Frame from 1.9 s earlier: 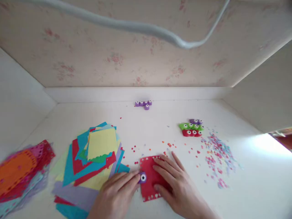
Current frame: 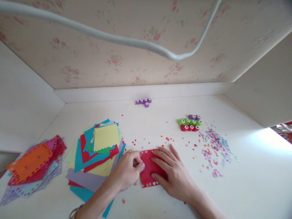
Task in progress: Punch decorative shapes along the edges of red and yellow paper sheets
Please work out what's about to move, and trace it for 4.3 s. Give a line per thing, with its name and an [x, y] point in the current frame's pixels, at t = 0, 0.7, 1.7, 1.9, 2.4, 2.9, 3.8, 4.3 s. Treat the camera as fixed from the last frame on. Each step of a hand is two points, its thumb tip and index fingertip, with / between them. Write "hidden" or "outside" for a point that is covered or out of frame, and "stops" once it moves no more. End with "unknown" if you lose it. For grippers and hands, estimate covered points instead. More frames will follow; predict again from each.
red paper square with punched border: [151, 168] [151, 168] [151, 168] [151, 168] [153, 169] [155, 162] [157, 164] [158, 165]
purple craft punch: [142, 167] [133, 163] [187, 116] stops
purple craft punch: [146, 105] [146, 105] [146, 105] [146, 105] [147, 104] [141, 126] [137, 166] [139, 170]
left hand: [144, 164]/[141, 168] [134, 164]/[135, 159] [192, 117]/[191, 113] [185, 111]/[186, 111] [145, 108]/[151, 107] [142, 127]/[145, 124] [136, 172]/[138, 163] [137, 173]/[141, 165]
right hand: [157, 174]/[151, 160] [158, 177]/[152, 164] [158, 177]/[154, 161] [158, 176]/[155, 157] [163, 162]/[159, 153] [165, 157]/[160, 146] [166, 156]/[166, 143] [165, 156]/[165, 145]

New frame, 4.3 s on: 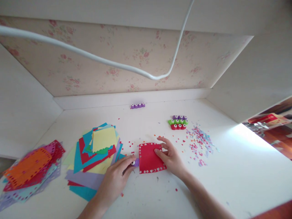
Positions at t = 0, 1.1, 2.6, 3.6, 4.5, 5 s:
red paper square with punched border: [151, 158] [152, 162] [147, 165] stops
purple craft punch: [135, 163] [137, 165] [137, 165] [137, 163] [139, 166] [129, 163]
left hand: [133, 165]/[137, 158] [134, 168]/[140, 160] [133, 169]/[136, 161] [136, 164]/[138, 157] [137, 161]/[137, 167] [130, 162]/[131, 160]
right hand: [157, 148]/[157, 140] [156, 151]/[155, 144] [151, 167]/[144, 155] [152, 168]/[144, 156] [152, 169]/[144, 156] [152, 170]/[145, 160]

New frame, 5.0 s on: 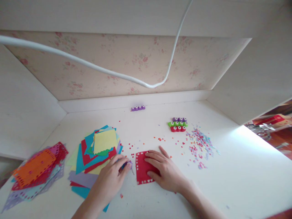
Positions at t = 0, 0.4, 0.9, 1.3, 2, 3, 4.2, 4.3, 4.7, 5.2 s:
red paper square with punched border: [147, 167] [147, 167] [147, 167] [147, 167] [149, 164] [151, 158] [153, 160] stops
purple craft punch: [129, 165] [140, 142] [169, 118] [171, 120] stops
purple craft punch: [133, 109] [133, 109] [133, 109] [133, 109] [132, 111] [136, 160] [139, 166] stops
left hand: [129, 163]/[131, 162] [141, 144]/[143, 139] [172, 118]/[172, 115] [168, 116]/[168, 113] [134, 115]/[134, 111] [136, 164]/[138, 157] [137, 168]/[143, 163] [137, 168]/[143, 163] [137, 167]/[142, 162] [137, 166]/[140, 160]
right hand: [151, 172]/[144, 162] [151, 173]/[144, 162] [151, 173]/[145, 160] [150, 169]/[146, 156] [157, 155]/[155, 152] [157, 148]/[155, 145] [158, 150]/[156, 145] [158, 150]/[156, 146] [159, 148]/[157, 144] [158, 150]/[156, 147]

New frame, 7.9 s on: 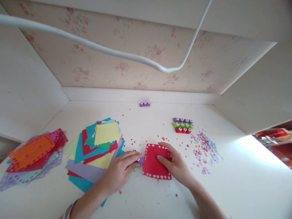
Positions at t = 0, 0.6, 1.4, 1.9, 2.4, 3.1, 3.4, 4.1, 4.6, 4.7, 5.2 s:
left hand: [137, 163]/[144, 156] [138, 165]/[146, 158] [138, 165]/[145, 159] [138, 160]/[143, 152] [139, 162]/[144, 155] [139, 164]/[145, 157] [139, 164]/[145, 158] [140, 166]/[146, 158] [140, 169]/[143, 158] [139, 168]/[143, 159] [138, 170]/[143, 164]
right hand: [159, 154]/[159, 145] [160, 154]/[160, 143] [160, 154]/[160, 145] [161, 155]/[162, 142] [160, 156]/[161, 142] [161, 155]/[161, 142] [160, 155]/[160, 143] [158, 156]/[158, 144] [157, 156]/[158, 143] [157, 159]/[157, 143] [155, 167]/[149, 152]

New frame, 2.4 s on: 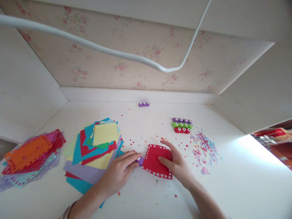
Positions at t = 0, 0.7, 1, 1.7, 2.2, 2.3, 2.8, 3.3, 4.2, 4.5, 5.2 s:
red paper square with punched border: [157, 161] [158, 161] [157, 162] [157, 162] [153, 161] stops
left hand: [137, 163]/[142, 155] [137, 164]/[144, 158] [137, 164]/[144, 159] [139, 167]/[145, 158] [139, 169]/[142, 159] [137, 169]/[142, 159] [137, 171]/[141, 165] [137, 168]/[141, 164] [138, 168]/[142, 164] [138, 166]/[142, 164] [138, 166]/[140, 161]
right hand: [159, 156]/[160, 142] [160, 155]/[160, 142] [159, 156]/[159, 143] [156, 156]/[157, 144] [156, 157]/[157, 143] [156, 160]/[156, 143] [154, 167]/[148, 153] [155, 167]/[148, 154] stops

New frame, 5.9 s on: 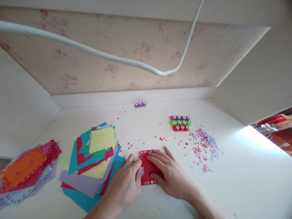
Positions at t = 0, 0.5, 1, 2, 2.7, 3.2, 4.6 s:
red paper square with punched border: [150, 167] [150, 167] [150, 167] [150, 167] [150, 167] [150, 167] [152, 156]
purple craft punch: [142, 173] [137, 181] [128, 170] [188, 111] [185, 114] stops
purple craft punch: [136, 105] [136, 105] [136, 105] [136, 105] [136, 105] [136, 105] [136, 155]
left hand: [138, 166]/[141, 173] [134, 167]/[136, 174] [127, 171]/[131, 164] [134, 171]/[138, 164] [133, 169]/[139, 165] [136, 114]/[139, 110] [133, 159]/[137, 152]
right hand: [155, 173]/[146, 157] [156, 176]/[146, 160] [153, 174]/[146, 158] [187, 110]/[189, 110] [186, 109]/[188, 110] [153, 161]/[155, 143] [154, 154]/[153, 147]

